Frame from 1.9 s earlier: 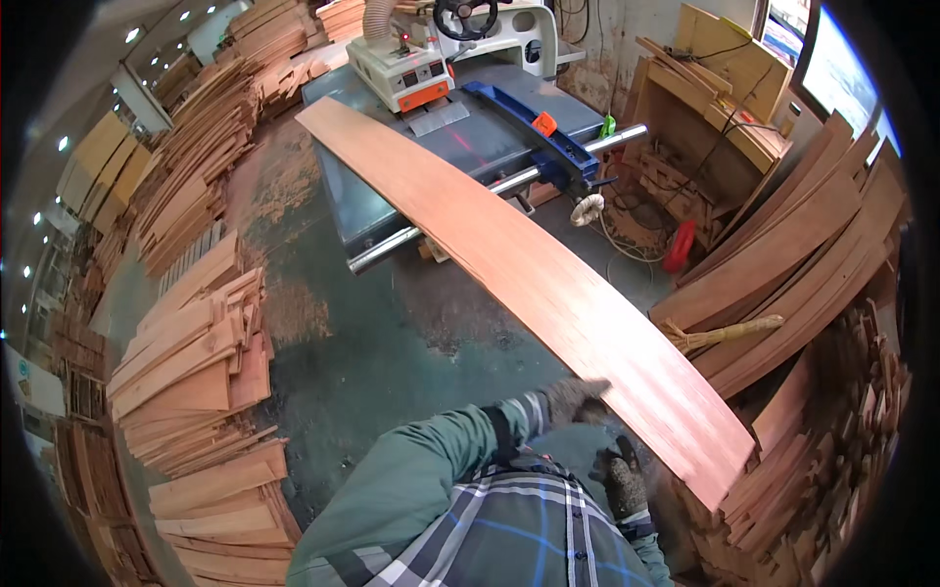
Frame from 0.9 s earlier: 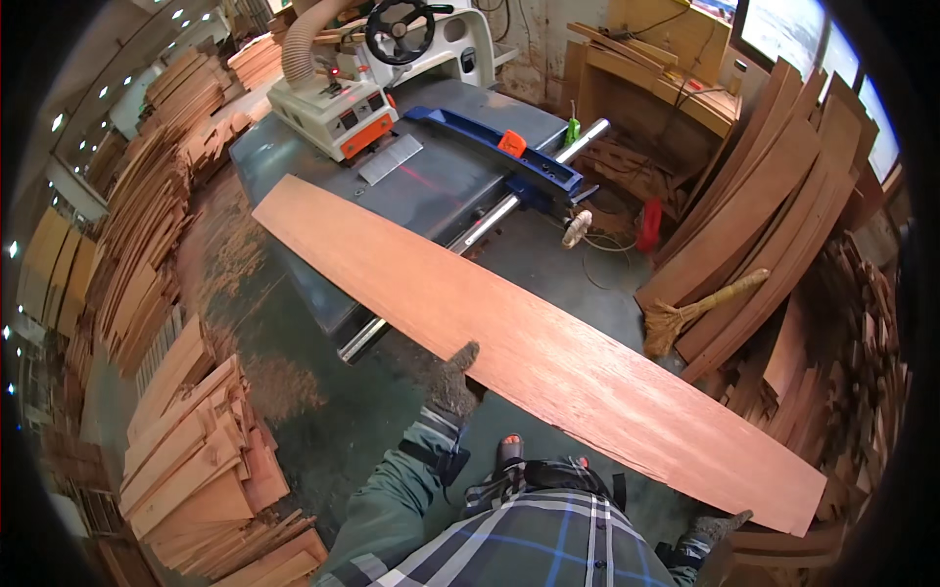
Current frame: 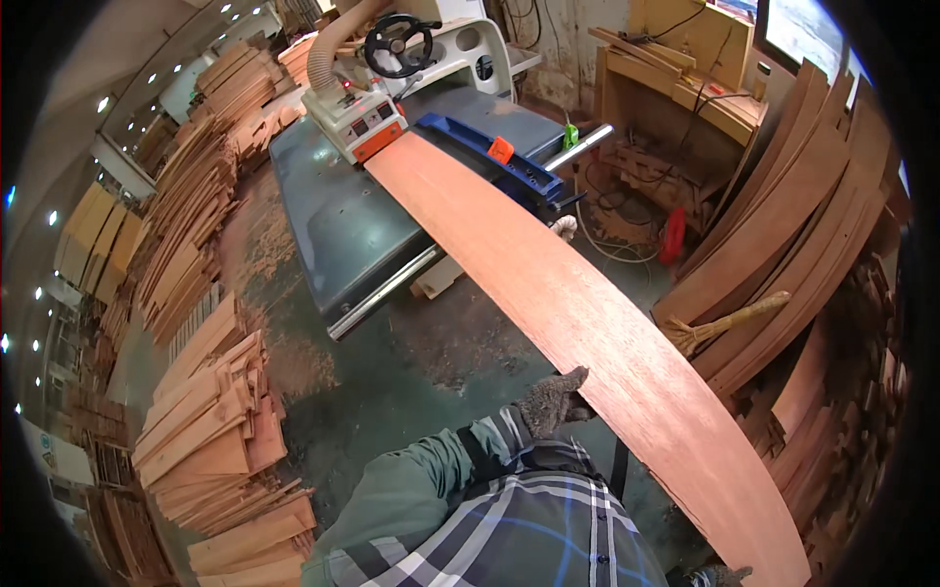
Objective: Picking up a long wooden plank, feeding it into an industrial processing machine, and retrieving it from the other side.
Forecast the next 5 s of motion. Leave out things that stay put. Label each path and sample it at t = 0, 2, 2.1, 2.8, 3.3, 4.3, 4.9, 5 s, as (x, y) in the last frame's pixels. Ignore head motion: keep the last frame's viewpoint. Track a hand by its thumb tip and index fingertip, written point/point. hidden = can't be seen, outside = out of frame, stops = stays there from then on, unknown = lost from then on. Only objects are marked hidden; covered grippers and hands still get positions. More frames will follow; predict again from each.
wide long reddish wooden plank: (562, 301) (547, 272) (544, 268) (535, 264) (516, 235) (477, 200) (449, 175) (434, 162)
left hand: (585, 370)/(600, 381) (539, 296)/(526, 322) (538, 294)/(523, 317) (525, 282)/(516, 303) (478, 243)/(469, 258) (565, 280)/(567, 267) (558, 292)/(554, 266) (591, 338)/(591, 311)

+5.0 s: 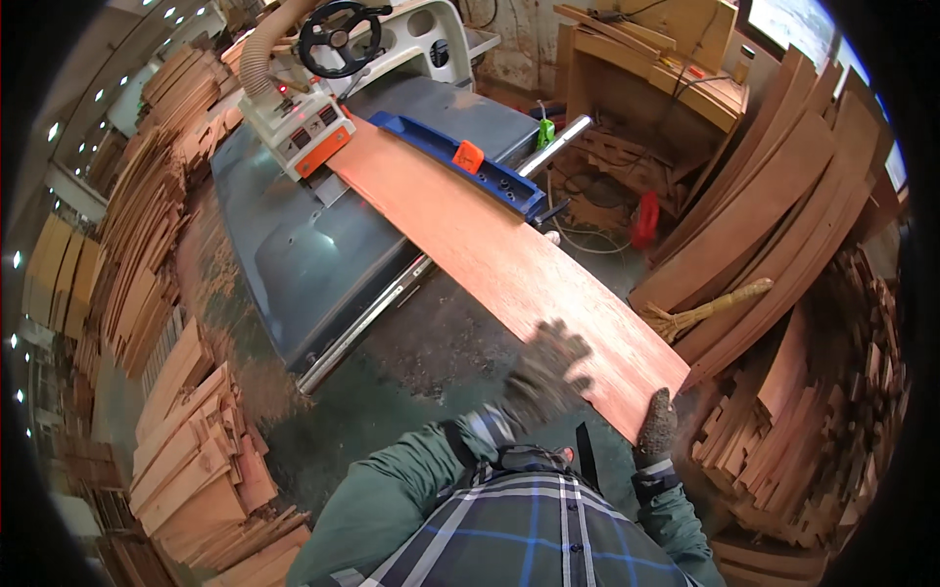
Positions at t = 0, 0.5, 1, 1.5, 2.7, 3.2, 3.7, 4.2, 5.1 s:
wide long reddish wooden plank: (389, 173) (365, 158) (362, 154) (361, 160) (253, 93) stops
left hand: (589, 382)/(588, 351) (593, 379)/(596, 332) (511, 297)/(516, 272) (462, 258)/(464, 234) (384, 529)/(385, 523) (316, 496)/(317, 493) (244, 397)/(249, 395) (222, 328)/(228, 327) (196, 286)/(199, 291)
right hand: (658, 394)/(652, 393) (583, 363)/(585, 340) (604, 418)/(595, 422) (572, 415)/(570, 413) (387, 459)/(395, 452) (414, 416)/(422, 411) (353, 405)/(362, 403) (321, 351)/(327, 352) (205, 204)/(208, 206)

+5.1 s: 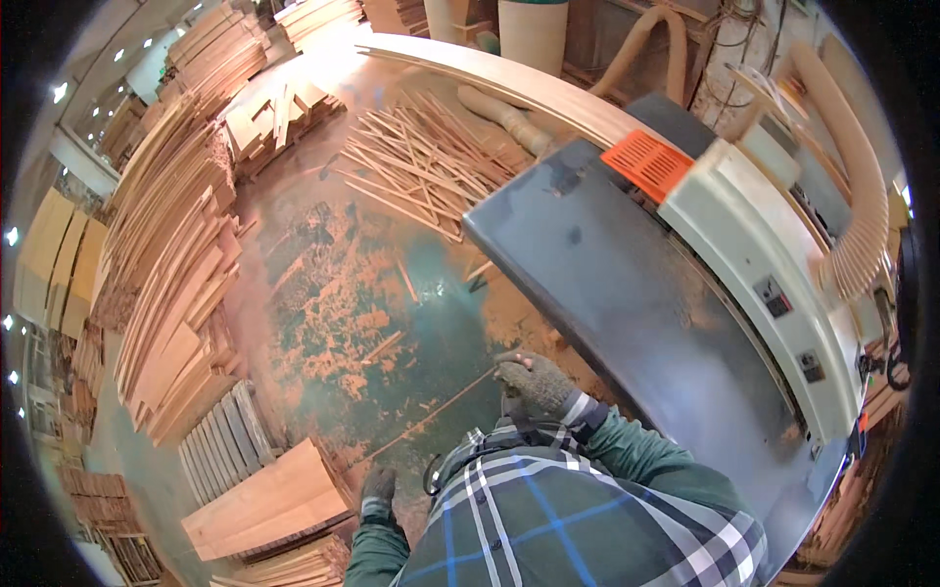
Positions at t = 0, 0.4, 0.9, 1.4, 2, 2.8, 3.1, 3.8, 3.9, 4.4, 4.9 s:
wide long reddish wooden plank: (536, 88) (536, 88) (536, 88) (536, 88) (536, 88) (498, 70) (447, 68) (319, 143) (309, 144) (253, 192) (237, 263)
thin wooden offcut strip: (526, 103) (526, 103) (526, 103) (496, 103) hidden hidden hidden hidden hidden hidden hidden
left hand: (393, 468)/(388, 467) (392, 459)/(392, 461) (307, 286)/(309, 292) (319, 302)/(315, 313) (396, 149)/(400, 149) (454, 75)/(460, 80) (402, 90)/(405, 93) (295, 140)/(297, 139) (286, 141)/(290, 141) (259, 201)/(266, 199) (250, 295)/(257, 295)
right hand: (505, 371)/(498, 366) (437, 266)/(432, 268) (476, 132)/(468, 141) (578, 135)/(575, 140) (478, 189)/(476, 194) (425, 198)/(423, 202) (471, 144)/(470, 151) (530, 117)/(524, 121) (503, 104)/(501, 111) (388, 88)/(390, 98) (351, 93)/(355, 106)

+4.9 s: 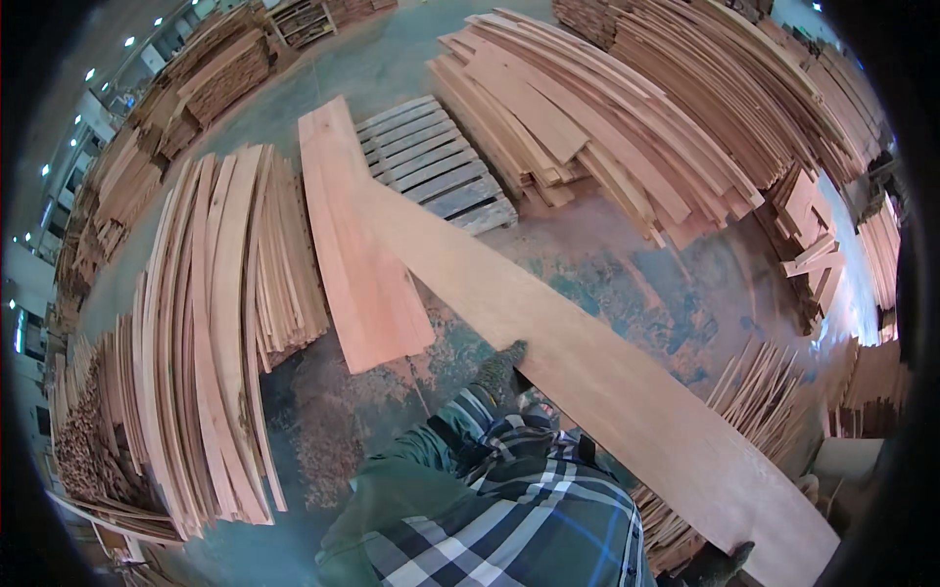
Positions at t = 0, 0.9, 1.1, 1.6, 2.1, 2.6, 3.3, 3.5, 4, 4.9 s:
wide long reddish wooden plank: (566, 352) (416, 395) (376, 357) (291, 336) (274, 356) (274, 300) (283, 234) (297, 231) (332, 248) (355, 274)
left hand: (524, 342)/(530, 340) (395, 342)/(402, 343) (356, 318)/(369, 321) (309, 392)/(336, 414) (313, 421)/(327, 415) (313, 423)/(326, 424) (301, 374)/(309, 376) (284, 417)/(287, 413) (292, 459)/(295, 457) (297, 470)/(300, 469)
right hand: (759, 538)/(752, 514) outside/(572, 569) (493, 570)/(509, 552) (370, 494)/(380, 470) outside (340, 466)/(361, 445) (321, 367)/(323, 371) (332, 356)/(334, 360) (375, 368)/(370, 369) (387, 375)/(386, 376)

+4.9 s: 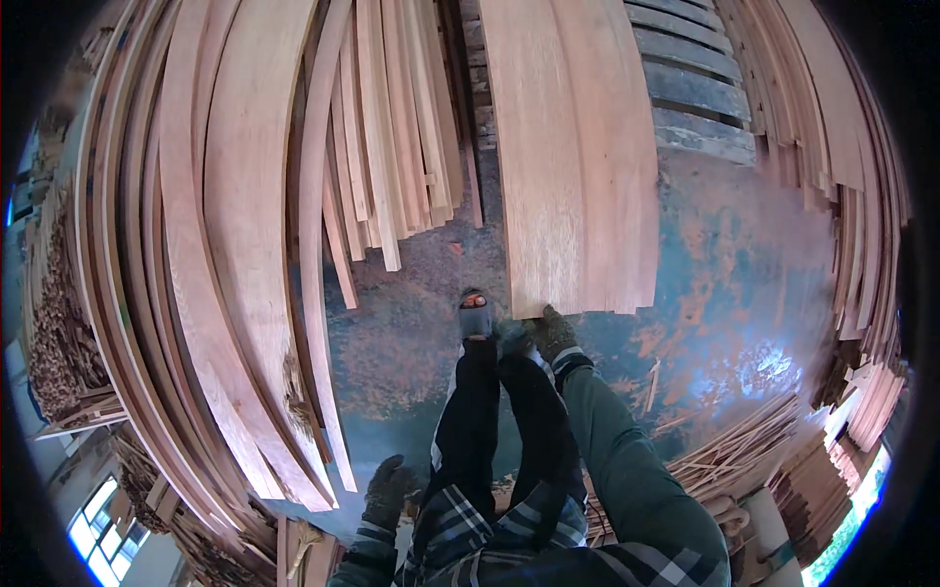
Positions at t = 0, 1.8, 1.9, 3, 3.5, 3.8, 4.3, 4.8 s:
wide long reddish wooden plank: (532, 110) (536, 29) stops
left hand: (404, 474)/(399, 460) (362, 396)/(360, 386) (364, 401)/(360, 393) (398, 552)/(394, 546) (398, 554)/(396, 547) (359, 563)/(357, 557) (308, 538)/(307, 534) (211, 506)/(213, 500)
right hand: (547, 307)/(540, 303) (589, 460)/(595, 449) (586, 464)/(592, 451) (448, 555)/(432, 544) (394, 507)/(393, 495) (325, 527)/(328, 512) (306, 511)/(314, 500) (282, 493)/(292, 484)

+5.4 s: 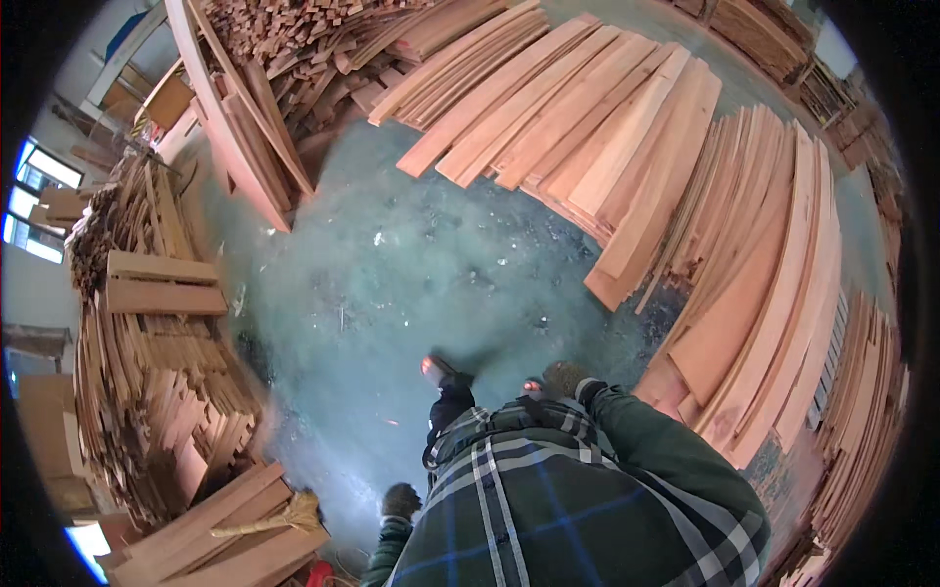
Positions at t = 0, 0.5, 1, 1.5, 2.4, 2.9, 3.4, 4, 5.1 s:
narrow wooden plank: (576, 103) (576, 103) (576, 103) (576, 103) (576, 103) (565, 129) (577, 140) (565, 115) (565, 115)
left hand: (416, 497)/(411, 495) (313, 337)/(312, 339) (324, 236)/(326, 231) (355, 168)/(358, 166) (376, 203)/(374, 206) (388, 210)/(385, 207) (391, 199)/(386, 199) (398, 178)/(390, 178) (400, 93)/(405, 105)
right hand: (543, 386)/(548, 379) (444, 295)/(451, 298) (460, 243)/(465, 249) (432, 168)/(435, 180) (483, 183)/(490, 190) (484, 190)/(487, 194) (509, 214)/(517, 216) (449, 184)/(456, 185) (376, 149)/(377, 145)

